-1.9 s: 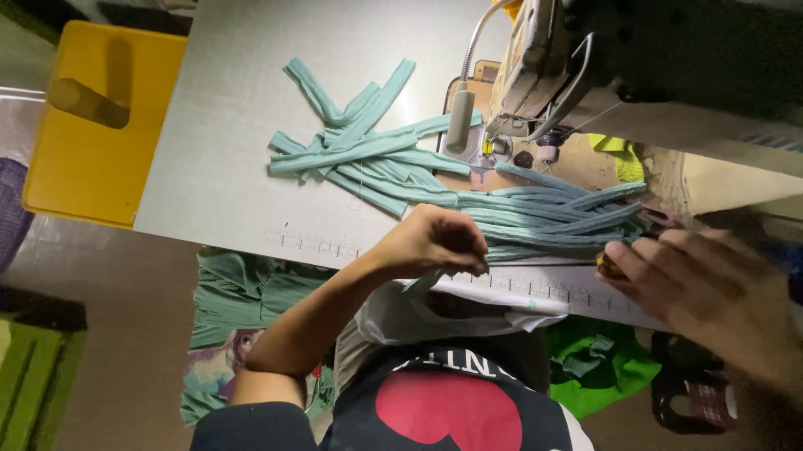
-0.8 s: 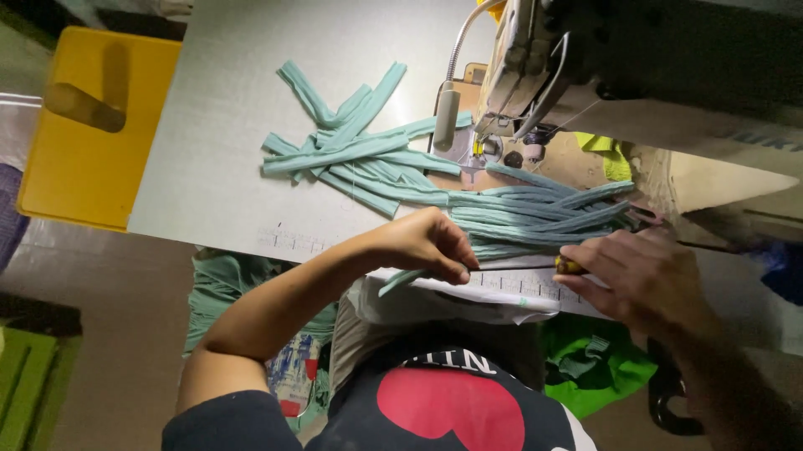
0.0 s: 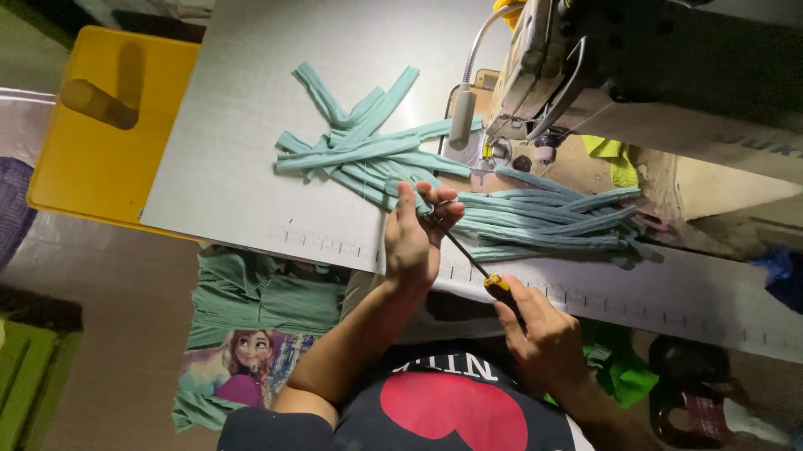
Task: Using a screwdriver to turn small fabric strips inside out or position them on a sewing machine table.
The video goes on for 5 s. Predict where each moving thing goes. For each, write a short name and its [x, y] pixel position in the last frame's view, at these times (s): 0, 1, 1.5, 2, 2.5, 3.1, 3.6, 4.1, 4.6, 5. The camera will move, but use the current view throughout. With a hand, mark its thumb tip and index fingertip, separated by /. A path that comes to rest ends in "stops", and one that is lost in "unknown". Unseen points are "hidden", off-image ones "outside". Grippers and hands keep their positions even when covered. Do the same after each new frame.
screwdriver with yellow and black handle: [483, 273] [447, 270] [456, 276] [458, 277] [466, 248] [652, 301] [700, 282] [660, 281] [551, 263] [565, 248]
mint green fabric strip: [427, 208] [414, 206] [418, 214] [425, 225] [459, 249] [554, 325] [545, 288] [519, 228] stops
mint green fabric strip: [422, 132] [422, 132] [422, 132] [422, 132] [422, 132] [422, 132] [422, 132] [420, 118] [416, 220] [421, 222]
left hand: [401, 185]/[429, 187] [425, 235]/[444, 257] [437, 250]/[455, 264] [422, 227]/[455, 254] [461, 276]/[505, 272] [516, 321]/[504, 329] [496, 277]/[479, 274] [432, 74]/[428, 87] [416, 229]/[426, 212] [419, 224]/[431, 221]
right hand: [500, 305]/[505, 275] [462, 300]/[456, 304] [473, 304]/[456, 291] [479, 308]/[460, 301] [496, 306]/[477, 301] [552, 331]/[582, 315] [587, 319]/[617, 304] [601, 290]/[623, 294] [572, 285]/[587, 254] [588, 270]/[602, 237]

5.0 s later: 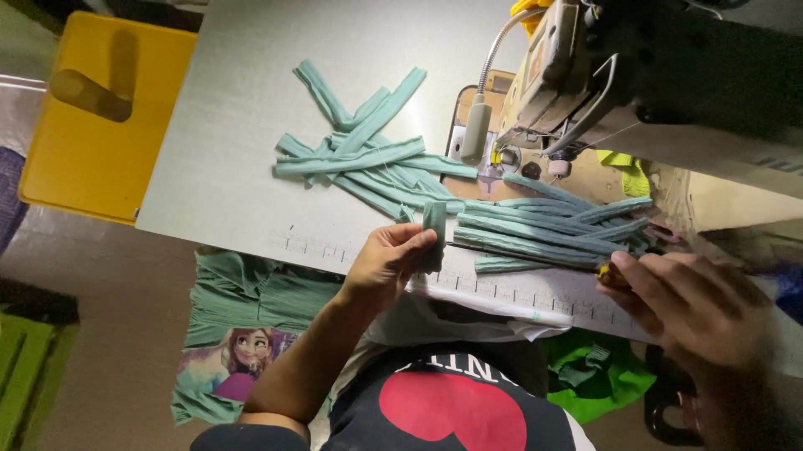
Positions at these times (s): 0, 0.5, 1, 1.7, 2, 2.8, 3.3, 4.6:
screwdriver with yellow and black handle: [583, 268] [587, 264] [598, 277] [608, 276] [598, 287] [520, 274] [469, 283] [444, 285]
mint green fabric strip: [433, 236] [434, 237] [454, 246] [481, 273] [490, 295] [428, 207] [417, 197] [413, 240]
left hand: [431, 237]/[443, 234] [430, 237]/[442, 236] [445, 261]/[453, 262] [475, 279]/[486, 270] [490, 302]/[498, 292] [408, 226]/[447, 227] [410, 199]/[438, 224] [389, 222]/[423, 224]
right hand: [607, 291]/[623, 259] [609, 286]/[625, 252] [640, 318]/[646, 270] [643, 303]/[648, 263] [628, 296]/[633, 273] [535, 307]/[545, 277] [481, 319]/[474, 297] [462, 314]/[448, 326]

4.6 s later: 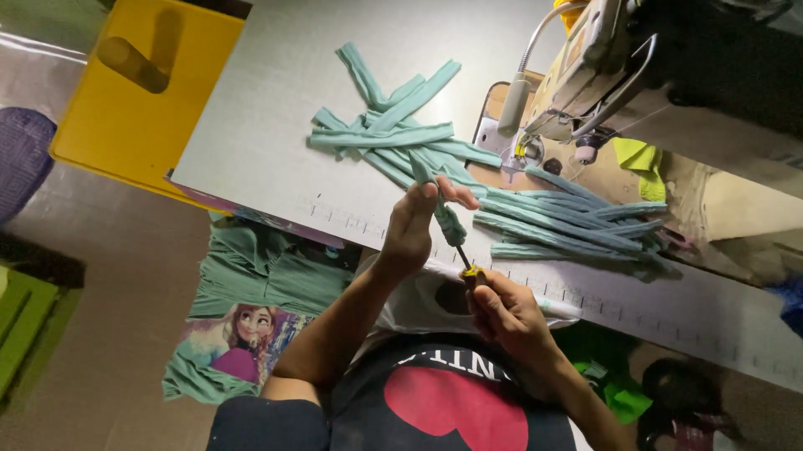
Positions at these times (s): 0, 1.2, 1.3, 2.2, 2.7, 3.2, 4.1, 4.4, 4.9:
screwdriver with yellow and black handle: [464, 259] [477, 273] [483, 272] [758, 366] [779, 299] [756, 291] [595, 301] [603, 280] [608, 256]
mint green fabric strip: [442, 210] [454, 214] [466, 220] [736, 285] [596, 305] [562, 226] stops
mint green fabric strip: [418, 99] [418, 99] [418, 99] [418, 99] [418, 99] [432, 90] [424, 232] [468, 232] [471, 228]
left hand: [424, 185]/[455, 192] [458, 214]/[487, 205] [476, 230]/[498, 218] [388, 222]/[376, 248] [545, 323]/[534, 330] [430, 86]/[417, 105] [422, 247]/[438, 181] [475, 220]/[480, 213] [478, 214]/[474, 194]
right hand: [480, 287]/[465, 299] [501, 285]/[474, 299] [506, 285]/[480, 297] [744, 333]/[752, 324] [722, 303]/[709, 312] [688, 271]/[720, 286] [599, 323]/[618, 301] [620, 298]/[633, 276] [621, 271]/[640, 245]

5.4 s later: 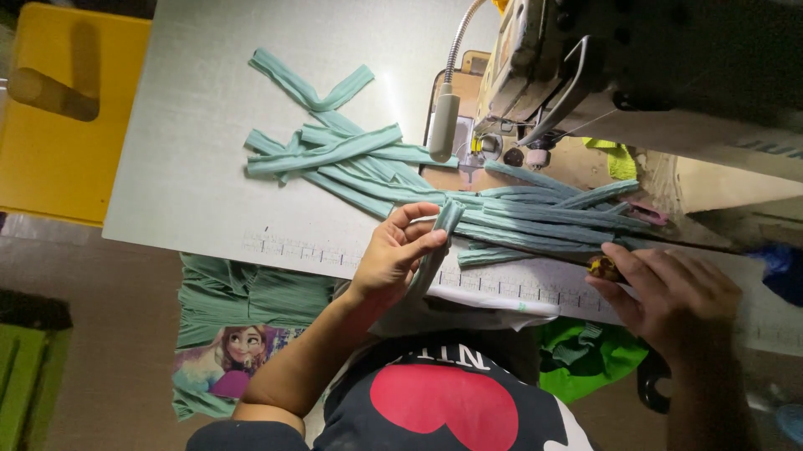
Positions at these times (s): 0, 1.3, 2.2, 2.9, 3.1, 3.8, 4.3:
screwdriver with yellow and black handle: [577, 263] [602, 289] [580, 284] [522, 282] [500, 285] [441, 306] [458, 299]
mint green fabric strip: [437, 243] [456, 294] [444, 281] [420, 233] [418, 221] [367, 233] [384, 218]
left hand: [442, 237]/[436, 213] [467, 293]/[480, 281] [467, 289]/[478, 278] [420, 246]/[451, 229] [401, 218]/[433, 207] [372, 241]/[433, 254] [422, 269]/[469, 277]
right hand: [590, 278]/[611, 247] [626, 309]/[640, 274] [600, 313]/[607, 264] [536, 310]/[554, 282] [516, 320]/[524, 287] [464, 332]/[440, 340] [474, 333]/[464, 306]

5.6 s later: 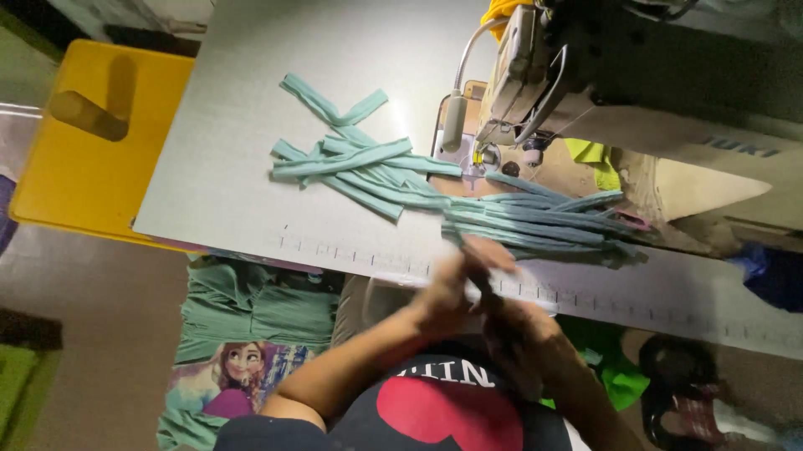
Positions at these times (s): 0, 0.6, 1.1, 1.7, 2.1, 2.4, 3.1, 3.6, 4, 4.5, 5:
screwdriver with yellow and black handle: [489, 298] [475, 321] [705, 311] [664, 246] [673, 280] [605, 289] [565, 274] [580, 259] [588, 264] [599, 270] [572, 289]
mint green fabric strip: [474, 268] [253, 177] [573, 308] [532, 234] [532, 222] stops
mint green fabric strip: [333, 118] [333, 118] [333, 118] [333, 118] [320, 103] [276, 103] [440, 242] [443, 239] [448, 245] [460, 264] [452, 290]
left hand: [459, 255]/[482, 270] [324, 198]/[313, 174] [473, 311]/[450, 318] [445, 217]/[448, 207] [352, 94]/[352, 97] [311, 132]/[298, 107] [437, 233]/[440, 251] [444, 231]/[440, 261] [453, 238]/[448, 264] [472, 262]/[494, 250] [493, 287]/[497, 284]
right hand: [504, 306]/[481, 302] [502, 346]/[487, 350] [676, 311]/[688, 306] [601, 260]/[629, 260] [588, 271]/[619, 284] [570, 300]/[581, 299] [586, 303]/[592, 265] [599, 288]/[613, 245] [619, 303]/[614, 238] [632, 296]/[626, 250] [621, 305]/[590, 263]

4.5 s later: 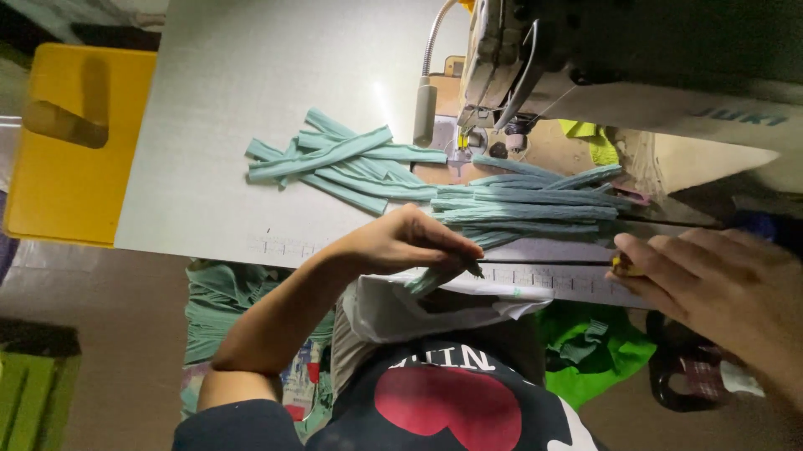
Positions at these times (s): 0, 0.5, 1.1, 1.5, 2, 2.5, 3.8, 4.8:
screwdriver with yellow and black handle: [596, 263] [569, 281] [545, 274] [496, 264] [432, 270] [440, 258] [451, 274] [590, 271]
mint green fabric strip: [445, 272] [441, 296] [394, 279] [405, 199] [379, 181] [405, 212] [409, 223] [506, 301]
left hand: [460, 267]/[482, 251] [484, 290]/[489, 284] [447, 255]/[460, 244] [391, 189]/[427, 188] [379, 194]/[410, 209] [425, 233]/[447, 250] [433, 248]/[463, 263] [469, 258]/[474, 260]
right hand: [632, 288]/[624, 241] [621, 296]/[587, 254] [562, 302]/[561, 265] [519, 303]/[519, 252] [449, 284]/[432, 295] [449, 284]/[441, 306] [468, 302]/[449, 310] [511, 335]/[542, 324]

